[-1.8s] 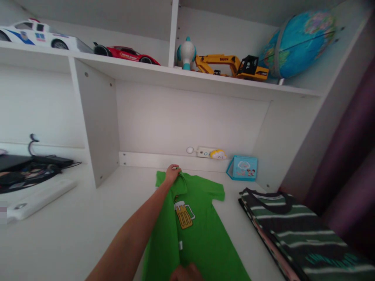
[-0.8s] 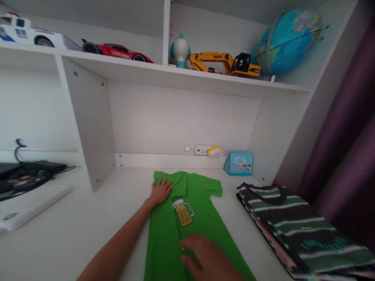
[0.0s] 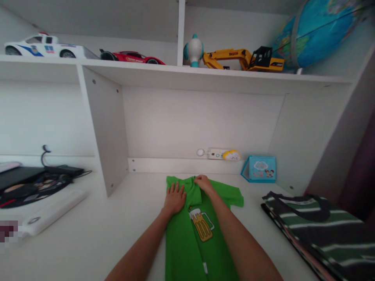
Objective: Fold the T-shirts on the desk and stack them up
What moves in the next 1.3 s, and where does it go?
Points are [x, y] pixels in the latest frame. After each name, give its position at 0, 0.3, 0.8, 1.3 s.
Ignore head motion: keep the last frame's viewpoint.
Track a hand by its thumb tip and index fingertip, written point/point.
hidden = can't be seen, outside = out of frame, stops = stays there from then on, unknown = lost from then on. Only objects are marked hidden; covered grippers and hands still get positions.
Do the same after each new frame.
green T-shirt: [199, 230] [200, 233] [204, 234] [208, 234]
right hand: [194, 179]/[196, 179] [196, 183]/[198, 178] [205, 194]/[207, 187] [233, 192]/[234, 193]

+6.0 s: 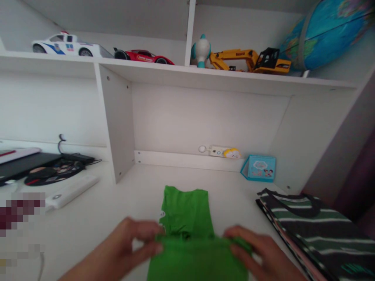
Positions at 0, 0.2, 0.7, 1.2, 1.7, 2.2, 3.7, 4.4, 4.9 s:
green T-shirt: hidden [187, 219] [185, 220] [199, 175] [193, 207] [202, 205] [205, 211] [208, 214] [209, 212]

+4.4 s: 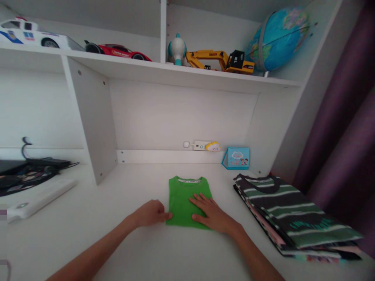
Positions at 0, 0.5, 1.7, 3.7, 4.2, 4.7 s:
green T-shirt: [189, 201] [191, 201] [258, 176] hidden hidden [215, 185]
dark green-striped T-shirt: [284, 208] [284, 208] [284, 208] hidden hidden [221, 187]
pink T-shirt: [267, 226] [267, 226] [267, 226] hidden hidden [231, 181]
left hand: [173, 214]/[161, 220] [193, 204]/[186, 187] [247, 180]/[231, 163] [116, 239]/[126, 228] [116, 243]/[126, 237] [116, 235]/[125, 229]
right hand: [193, 218]/[191, 199] [198, 208]/[197, 194] [275, 169]/[276, 167] unknown

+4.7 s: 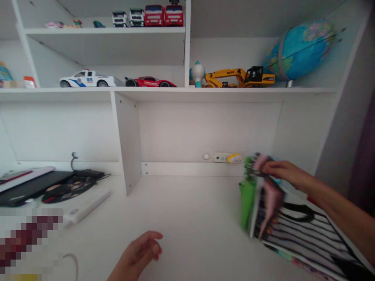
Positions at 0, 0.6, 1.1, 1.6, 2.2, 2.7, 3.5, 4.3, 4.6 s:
green T-shirt: [248, 201] [205, 200] [204, 198] [142, 168] [137, 179] [136, 183] [129, 194] [110, 204] [114, 209]
dark green-striped T-shirt: [256, 205] [167, 195] [168, 193] [128, 193] [128, 193] [128, 193] hidden hidden hidden
black T-shirt with white pattern: [261, 207] [162, 198] [162, 198] [162, 198] [162, 198] [162, 198] [167, 201] [139, 236] [138, 234]
pink T-shirt: [270, 199] [147, 214] [147, 214] [147, 214] [147, 214] [147, 214] hidden [153, 231] [148, 241]
dark gray T-shirt: [275, 205] [125, 211] [125, 211] [125, 211] [125, 211] [125, 211] [125, 211] [92, 225] [87, 229]
white T-shirt with black stripes: [308, 236] [308, 236] [308, 236] [308, 236] [292, 227] [207, 197] [133, 171] [135, 182] [134, 182]
black T-shirt with colorful print: [293, 261] [293, 261] [293, 261] [293, 261] [293, 261] [293, 261] [272, 230] [282, 234] [282, 234]
left hand: [158, 246]/[163, 241] [120, 224]/[121, 220] [169, 201]/[168, 198] [114, 170]/[107, 164] [147, 179]/[145, 182] [114, 190]/[119, 186] [175, 202]/[173, 192] [156, 218]/[163, 215] [165, 222]/[170, 222]
right hand: [251, 156]/[251, 165] [183, 175]/[187, 176] [206, 198]/[212, 202] [173, 157]/[170, 154] [285, 221]/[280, 223] unknown

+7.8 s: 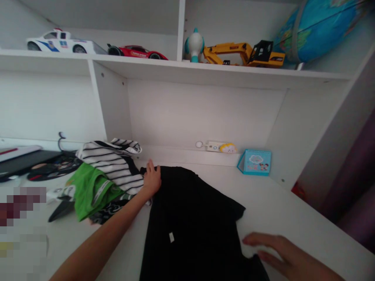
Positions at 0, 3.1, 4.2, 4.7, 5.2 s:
black T-shirt with colorful print: [193, 226] [217, 229] [234, 214] [240, 174] [217, 224]

